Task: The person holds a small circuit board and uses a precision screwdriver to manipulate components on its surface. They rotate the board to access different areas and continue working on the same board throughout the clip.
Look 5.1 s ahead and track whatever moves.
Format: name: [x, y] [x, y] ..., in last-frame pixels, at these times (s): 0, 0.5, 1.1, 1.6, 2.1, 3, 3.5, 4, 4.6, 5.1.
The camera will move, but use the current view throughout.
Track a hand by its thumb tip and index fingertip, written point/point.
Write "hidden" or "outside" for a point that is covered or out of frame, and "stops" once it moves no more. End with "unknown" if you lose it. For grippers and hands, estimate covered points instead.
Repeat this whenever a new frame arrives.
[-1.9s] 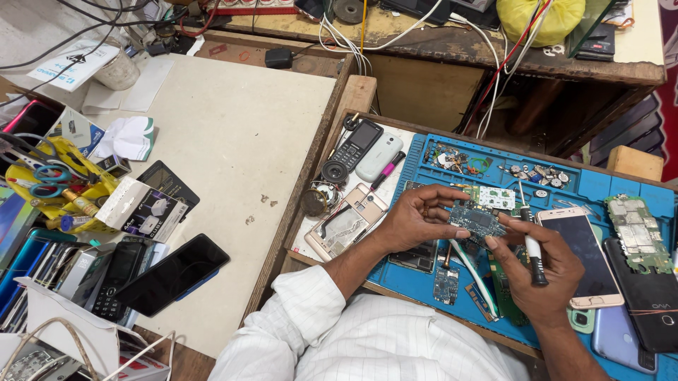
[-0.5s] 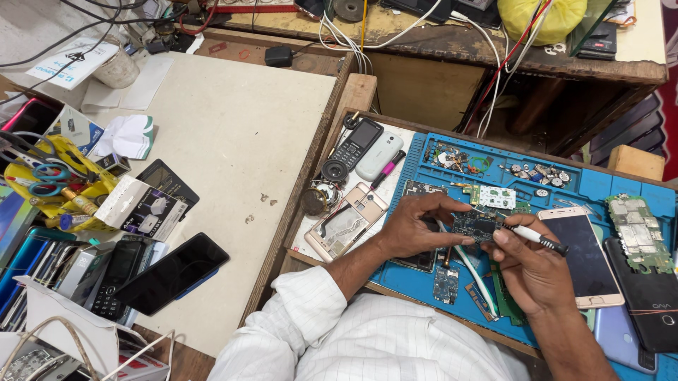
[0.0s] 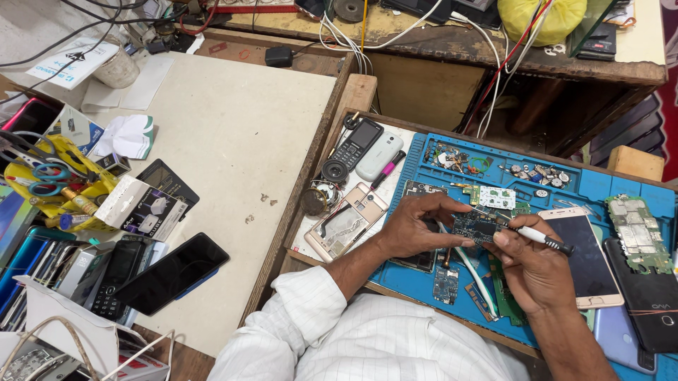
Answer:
small dark teal circuit board: [477, 226] [476, 224] [475, 222] [475, 221] [475, 222] [476, 224] [476, 225] [476, 222] [476, 223] [471, 213]
left hand: [463, 245]/[468, 213] [463, 242]/[465, 209] [463, 241]/[464, 206] [463, 239]/[463, 203] [461, 239]/[464, 205] [463, 242]/[467, 207] [463, 244]/[466, 207] [466, 240]/[466, 202] [465, 240]/[467, 206] [461, 227]/[455, 192]

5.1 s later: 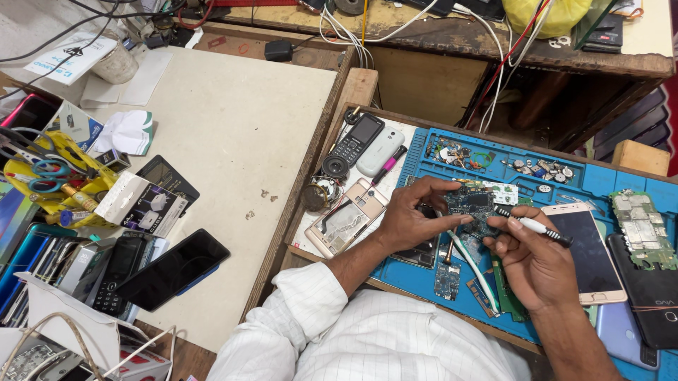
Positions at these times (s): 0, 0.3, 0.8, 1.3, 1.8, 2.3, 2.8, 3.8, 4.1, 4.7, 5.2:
black and white precision screwdriver: [529, 223] [529, 223] [534, 246] [526, 244] [523, 243] [504, 252] [497, 251] stops
left hand: [463, 223]/[457, 188] [463, 225]/[458, 188] [464, 224]/[453, 188] [458, 209]/[445, 176] [457, 208]/[444, 174] [460, 219]/[454, 181] [457, 215]/[454, 180] stops
right hand: [516, 224]/[515, 212] [518, 223]/[515, 211] [540, 237]/[505, 224] [529, 241]/[525, 220] [517, 242]/[516, 225] [490, 250]/[493, 229] [484, 248]/[484, 228] stops

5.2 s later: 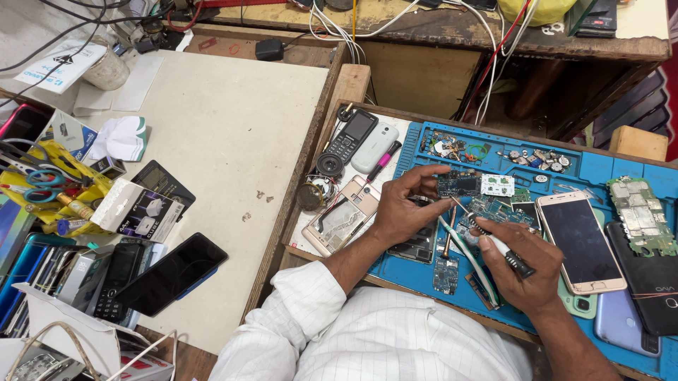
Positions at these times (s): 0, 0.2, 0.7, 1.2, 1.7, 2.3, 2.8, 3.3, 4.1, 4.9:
small dark teal circuit board: [474, 195] [474, 196] [474, 196] [474, 197] [470, 193] [470, 194] [470, 197] [467, 197] [467, 206] [471, 214]
black and white precision screwdriver: [495, 240] [496, 241] [502, 240] [503, 240] [500, 240] [504, 240] [517, 239] [522, 240] [529, 246] [551, 236]
left hand: [453, 204]/[449, 170] [453, 205]/[449, 171] [454, 205]/[449, 168] [453, 206]/[449, 171] [451, 204]/[444, 173] [451, 207]/[443, 175] [450, 206]/[442, 172] [449, 204]/[441, 170] [445, 215]/[436, 179] [448, 222]/[447, 186]
right hand: [481, 241]/[481, 222] [482, 242]/[483, 224] [489, 240]/[487, 222] [490, 239]/[488, 220] [487, 239]/[486, 221] [495, 237]/[493, 220] [511, 233]/[504, 221] [517, 235]/[509, 222] [523, 239]/[513, 230] [535, 230]/[532, 215]

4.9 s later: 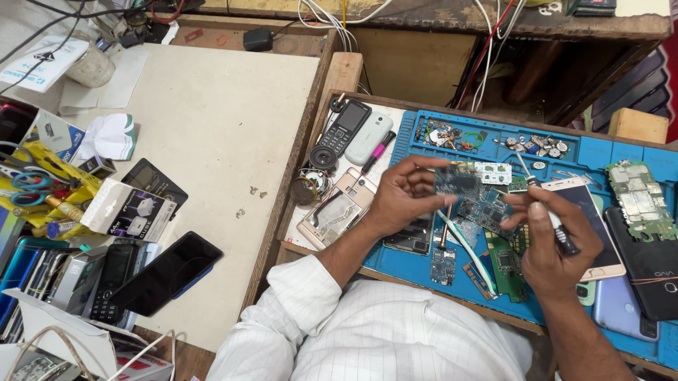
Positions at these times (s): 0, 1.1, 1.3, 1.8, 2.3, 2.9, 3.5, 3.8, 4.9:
small dark teal circuit board: [470, 194] [471, 210] stops
black and white precision screwdriver: [550, 213] [505, 224] [505, 225] [507, 225] [509, 224] stops
left hand: [447, 203]/[446, 166] [456, 216]/[462, 200] [456, 211]/[461, 203] [454, 210]/[453, 205] [453, 215]/[450, 202] [453, 210]/[453, 201] [451, 208]/[455, 199] [451, 208]/[453, 200] [455, 203]/[453, 202]
right hand: [534, 208]/[531, 192] [483, 224]/[483, 214] [482, 225]/[483, 215] [484, 224]/[485, 214] [485, 223]/[486, 214] [487, 222]/[487, 213] [484, 222]/[484, 213] [484, 222]/[483, 212] [487, 219]/[487, 208]

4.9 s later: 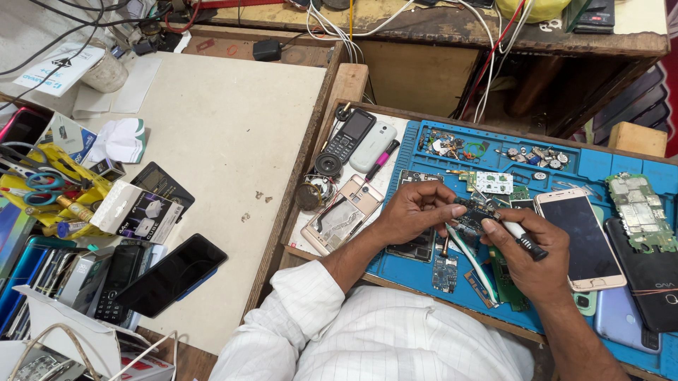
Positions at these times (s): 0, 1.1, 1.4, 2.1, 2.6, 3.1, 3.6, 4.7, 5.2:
black and white precision screwdriver: [513, 229] [512, 227] [512, 228] [522, 221] [521, 220] [521, 220] [525, 219] [523, 218] [521, 224]
left hand: [457, 211]/[456, 210] [457, 209]/[457, 209] [457, 209]/[456, 208] [458, 228]/[463, 188] [459, 227]/[463, 191] [460, 228]/[464, 191] [458, 225]/[459, 191] [455, 223]/[458, 190] [457, 225]/[461, 198]
right hand: [489, 227]/[489, 216] [490, 226]/[489, 215] [489, 225]/[490, 216] [499, 217]/[498, 211] [498, 216]/[495, 210] [498, 217]/[495, 211] [504, 213]/[497, 208] [506, 214]/[499, 203] [501, 216]/[496, 212]

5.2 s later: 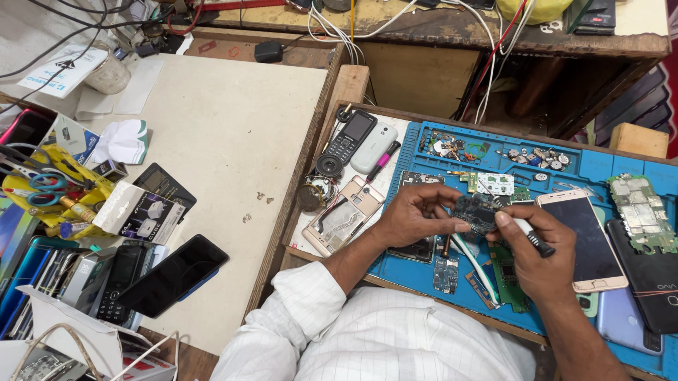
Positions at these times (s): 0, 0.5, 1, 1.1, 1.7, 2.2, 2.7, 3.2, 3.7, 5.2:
small dark teal circuit board: [476, 214] [472, 216] [474, 220] [474, 220] [477, 211] [484, 207] [480, 199] stops
black and white precision screwdriver: [522, 226] [509, 229] [511, 227] [511, 227] [515, 226] [526, 223] [536, 235] [523, 239] stops
left hand: [459, 226]/[462, 200] [458, 215]/[462, 209] [460, 224]/[463, 214] [460, 225]/[463, 215] [456, 215]/[459, 200] [467, 232]/[464, 193] [459, 215]/[450, 181] stops
right hand: [502, 218]/[498, 214] [487, 228]/[487, 219] [491, 225]/[488, 219] [491, 226]/[488, 219] [493, 219]/[487, 217] [504, 212]/[499, 215] [534, 228]/[522, 207] [514, 227]/[503, 215] stops

